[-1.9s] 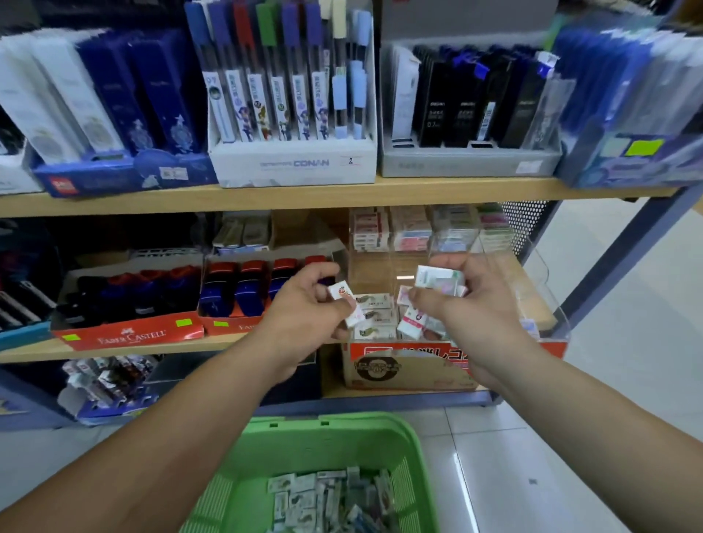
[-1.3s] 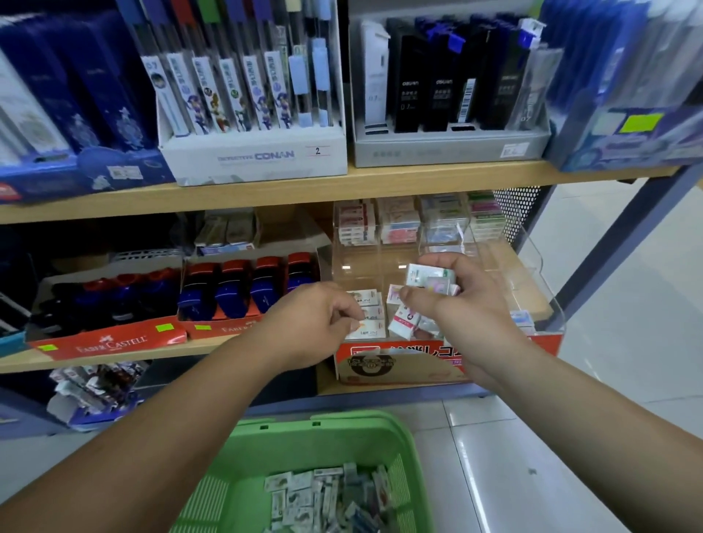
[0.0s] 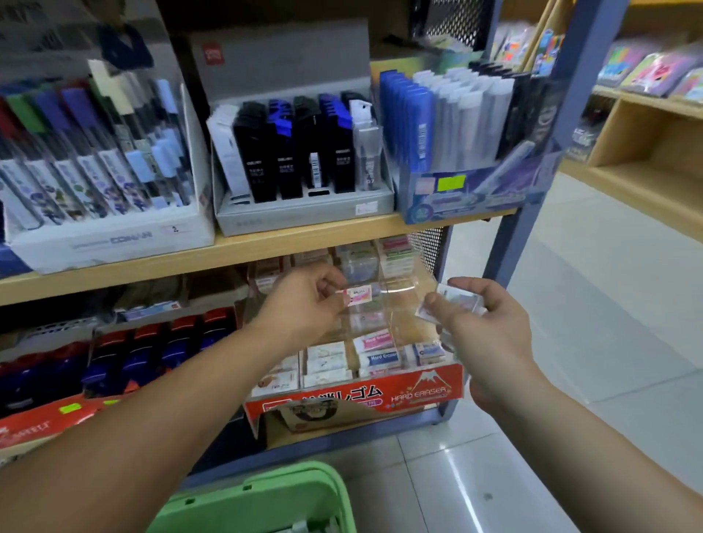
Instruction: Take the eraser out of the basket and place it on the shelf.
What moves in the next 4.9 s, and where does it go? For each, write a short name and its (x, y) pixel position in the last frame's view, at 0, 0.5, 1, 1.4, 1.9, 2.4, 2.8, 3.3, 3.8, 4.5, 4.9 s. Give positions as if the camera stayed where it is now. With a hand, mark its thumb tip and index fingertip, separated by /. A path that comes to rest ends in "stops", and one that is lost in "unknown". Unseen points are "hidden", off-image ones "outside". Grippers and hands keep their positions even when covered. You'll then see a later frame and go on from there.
white eraser with pink label: (359, 295) (418, 328) (427, 332) (427, 333) (428, 333) hidden hidden hidden hidden hidden hidden
white eraser with pink label: (426, 312) (465, 316) (470, 328) (446, 330) (406, 327) (430, 333) hidden hidden hidden hidden hidden
white eraser with green stripe: hidden hidden hidden (466, 309) (471, 314) (473, 318) (443, 322) (357, 332) (328, 326) (298, 325) (404, 332)
pale pastel eraser: hidden hidden hidden hidden hidden hidden (511, 326) (432, 334) (381, 336) hidden hidden
handful of small erasers: (458, 302) (497, 312) (504, 322) (490, 332) (493, 336) (500, 344) (489, 362) (422, 371) (376, 367) (389, 364) (475, 355)
left hand: (346, 296)/(347, 285) (408, 318)/(411, 318) (414, 330)/(420, 333) (425, 318)/(433, 305) (410, 311)/(416, 294) (422, 349)/(430, 351) (426, 321)/(436, 308) (357, 352)/(348, 342) (328, 343)/(326, 338) (288, 349)/(288, 324) (383, 337)/(390, 328)
right hand: (431, 286)/(450, 277) (481, 287)/(488, 285) (489, 297)/(490, 293) (477, 304)/(471, 293) (484, 304)/(480, 295) (487, 314)/(480, 299) (463, 325)/(455, 312) (389, 324)/(379, 331) (340, 332)/(338, 341) (362, 301)/(359, 321) (476, 298)/(465, 325)

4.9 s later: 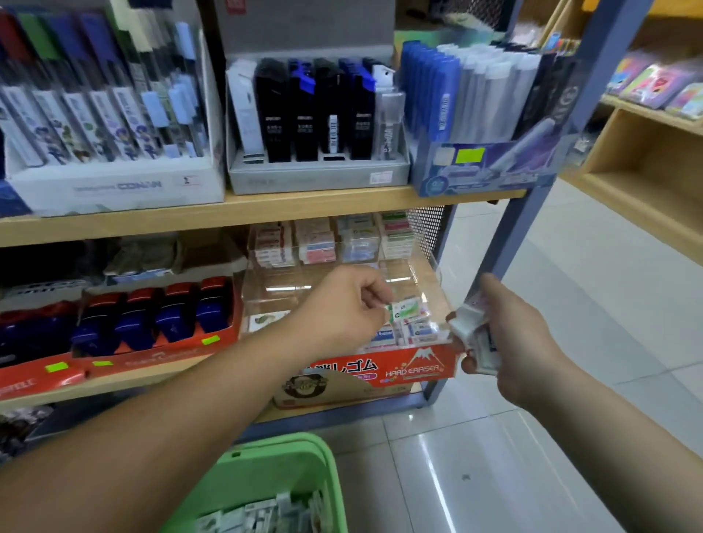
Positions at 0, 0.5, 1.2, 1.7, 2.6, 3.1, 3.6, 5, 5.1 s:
white eraser with green stripe: (405, 309) (428, 322) hidden hidden hidden hidden hidden hidden hidden
pale pastel eraser: hidden (480, 325) (368, 272) (370, 269) (363, 271) stops
plain white eraser: hidden hidden (448, 290) (420, 291) (354, 286) (324, 311) (324, 322) stops
white eraser with pink label: hidden hidden hidden hidden (410, 296) (390, 293) (366, 302) (325, 293) (335, 296)
green Hard Eraser: hidden hidden hidden hidden (415, 330) (400, 327) (393, 336) hidden hidden
handful of small erasers: (475, 333) (496, 340) (442, 313) (424, 313) (419, 323) (402, 322) (395, 327) hidden hidden
left hand: (384, 312)/(392, 304) (406, 318)/(418, 322) (354, 266)/(363, 261) (362, 279)/(367, 281) (339, 292)/(344, 278) (312, 307)/(319, 303) (307, 314)/(313, 319) (319, 299)/(318, 282) (327, 302)/(326, 286)
right hand: (479, 278)/(466, 304) (499, 274)/(468, 312) (433, 294)/(435, 278) (416, 289)/(413, 276) (393, 314)/(388, 282) (376, 308)/(384, 274) (367, 310)/(370, 278) (398, 306)/(379, 276) (407, 306)/(400, 270)

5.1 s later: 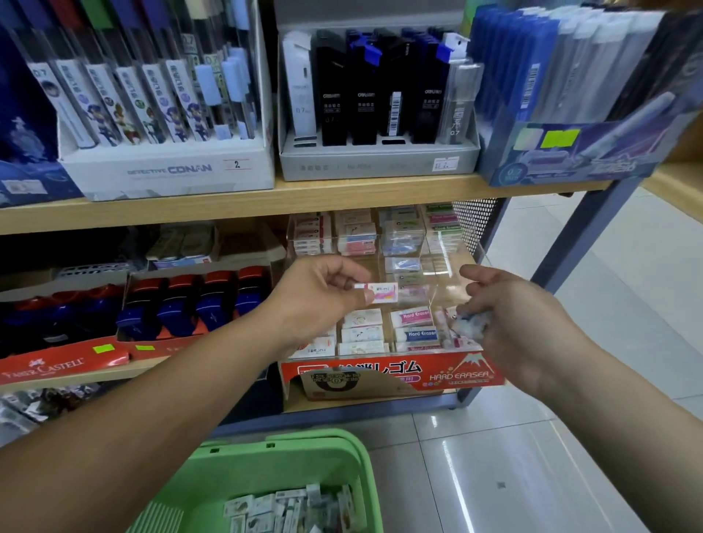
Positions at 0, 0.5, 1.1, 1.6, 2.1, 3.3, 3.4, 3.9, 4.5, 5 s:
white eraser with pink label: (381, 292) (465, 300) (476, 308) hidden hidden (462, 315) stops
blue Hard Eraser: (472, 326) (521, 292) (523, 301) (447, 282) (420, 320) hidden hidden hidden hidden hidden
green Hard Eraser: hidden (541, 293) (538, 318) (490, 313) (484, 300) (422, 316) stops
left hand: (371, 298)/(370, 281) (450, 297)/(455, 291) (447, 307)/(461, 307) (433, 297)/(444, 286) (405, 319)/(416, 328) (402, 314)/(400, 320) (410, 317)/(411, 311) (300, 432)/(312, 418) outside outside
right hand: (458, 307)/(450, 267) (513, 293)/(529, 260) (523, 308)/(536, 272) (478, 290)/(486, 271) (465, 309)/(462, 285) (470, 285)/(472, 270) (461, 285)/(459, 280) (321, 473)/(329, 467) outside/(273, 509) outside/(272, 521)

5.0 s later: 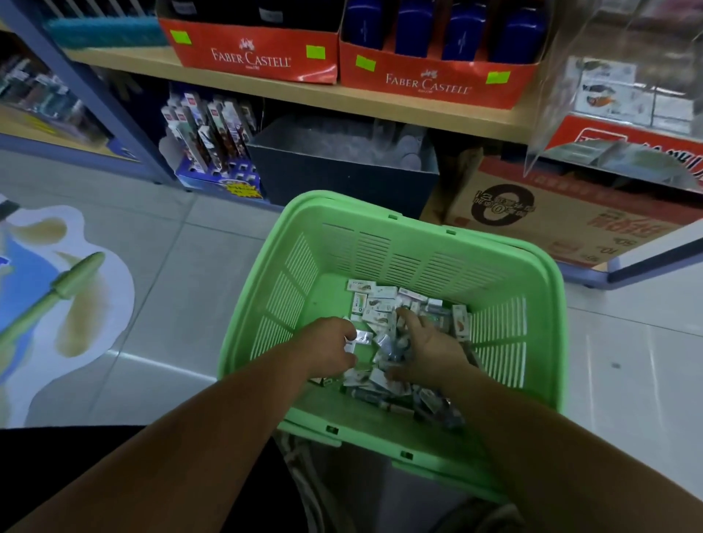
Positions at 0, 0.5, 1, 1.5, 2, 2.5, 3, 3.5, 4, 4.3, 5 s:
handful of small erasers: (395, 343) (415, 311) (426, 320) (428, 312) (451, 323) (558, 302) (696, 210) outside outside outside outside
white eraser with pale blue edge: hidden hidden hidden hidden hidden (422, 245) outside (680, 18) (660, 22) (655, 33) (696, 47)
white eraser with brown picture: hidden hidden hidden hidden hidden hidden (601, 57) (682, 66) outside outside outside
left hand: (355, 358)/(355, 332) (400, 343)/(400, 283) (404, 341)/(409, 288) (399, 343)/(394, 294) (377, 326)/(374, 312) (445, 248)/(434, 241) outside (677, 38)/(686, 13) (665, 49)/outside (663, 27)/(655, 13) (694, 63)/(694, 20)
right hand: (384, 375)/(399, 307) (416, 325)/(416, 313) (439, 318)/(433, 305) (419, 286)/(417, 300) (429, 306)/(429, 307) (482, 274)/(496, 276) (586, 187)/(578, 164) outside/(663, 81) outside outside outside

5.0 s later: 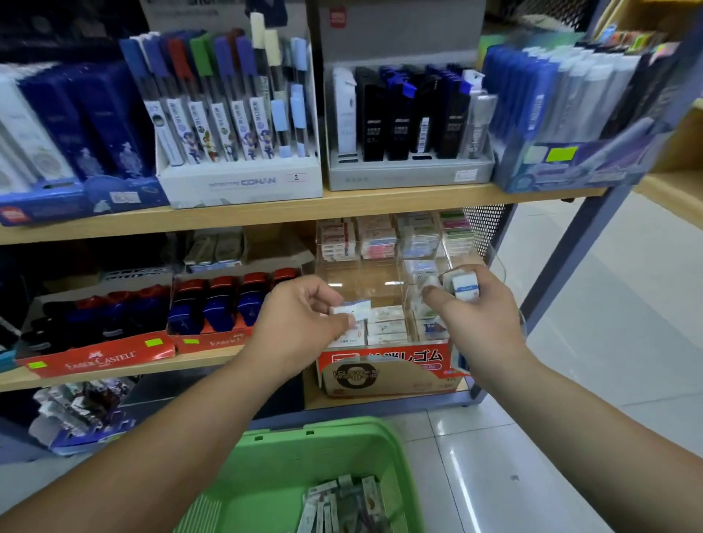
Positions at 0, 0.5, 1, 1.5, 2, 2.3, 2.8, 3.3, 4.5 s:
handful of small erasers: (456, 288) (474, 317) (420, 333) (417, 337) (408, 338) (419, 337) (452, 331) (546, 335) (549, 335)
white eraser with pale blue edge: (351, 313) (393, 312) (347, 308) hidden hidden hidden hidden hidden hidden
white eraser with brown picture: (403, 307) (437, 298) (330, 283) (344, 312) hidden hidden hidden hidden hidden
white eraser with green stripe: hidden hidden hidden hidden (386, 324) (372, 304) (356, 290) (450, 281) hidden
left hand: (354, 322)/(340, 305) (389, 319)/(390, 322) (339, 290)/(341, 268) (340, 315)/(344, 308) (385, 307)/(390, 297) (358, 296)/(369, 286) (354, 284)/(358, 271) (441, 286)/(446, 273) (515, 278)/(524, 288)
right hand: (429, 287)/(435, 268) (449, 291)/(446, 282) (389, 278)/(394, 294) (389, 275)/(396, 299) (396, 269)/(376, 307) (398, 271)/(384, 309) (438, 258)/(426, 290) (546, 270)/(543, 280) (531, 306)/(523, 294)

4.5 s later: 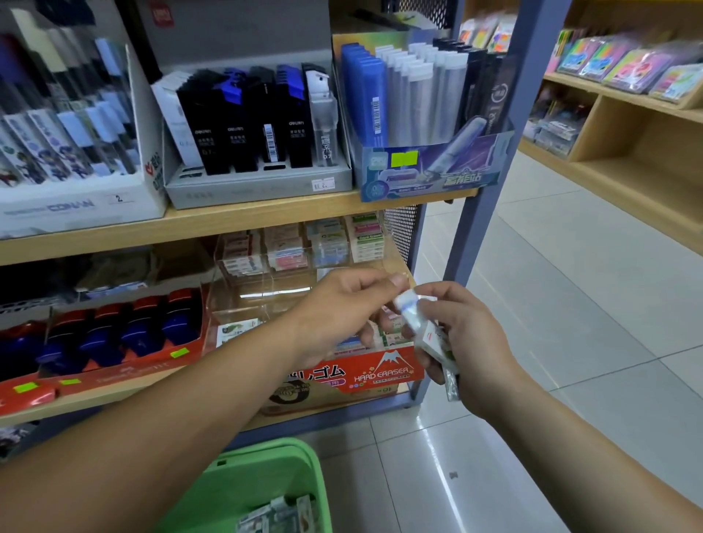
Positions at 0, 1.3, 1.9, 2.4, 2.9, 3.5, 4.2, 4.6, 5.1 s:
handful of small erasers: (435, 343) (367, 357) (411, 366) (446, 355) (439, 339) (351, 340) hidden hidden hidden
white eraser with blue label: (409, 307) (270, 315) hidden hidden hidden hidden hidden hidden hidden
white eraser with blue label: hidden hidden (387, 317) (381, 300) (386, 300) hidden hidden hidden hidden
white eraser with green picture: hidden hidden hidden (447, 342) (433, 321) (266, 294) (235, 324) hidden hidden
white eraser with blue portrait label: hidden hidden hidden hidden hidden (340, 324) (276, 319) (265, 315) (256, 315)
white eraser with blue sleeve: (450, 381) (388, 397) (419, 405) (452, 390) (448, 382) (378, 387) (323, 377) (316, 365) (289, 326)
left hand: (399, 286)/(411, 295) (262, 329)/(259, 309) (387, 335)/(369, 321) (376, 310)/(373, 301) (379, 308)/(387, 317) (284, 311)/(288, 286) (228, 322)/(238, 320) (251, 323)/(261, 311) (254, 336)/(260, 306)
right hand: (418, 313)/(409, 302) (335, 295)/(332, 319) (409, 300)/(381, 327) (436, 325)/(429, 312) (418, 306)/(424, 306) (335, 331)/(330, 320) (278, 322)/(278, 307) (293, 334)/(279, 305) (287, 323)/(300, 303)

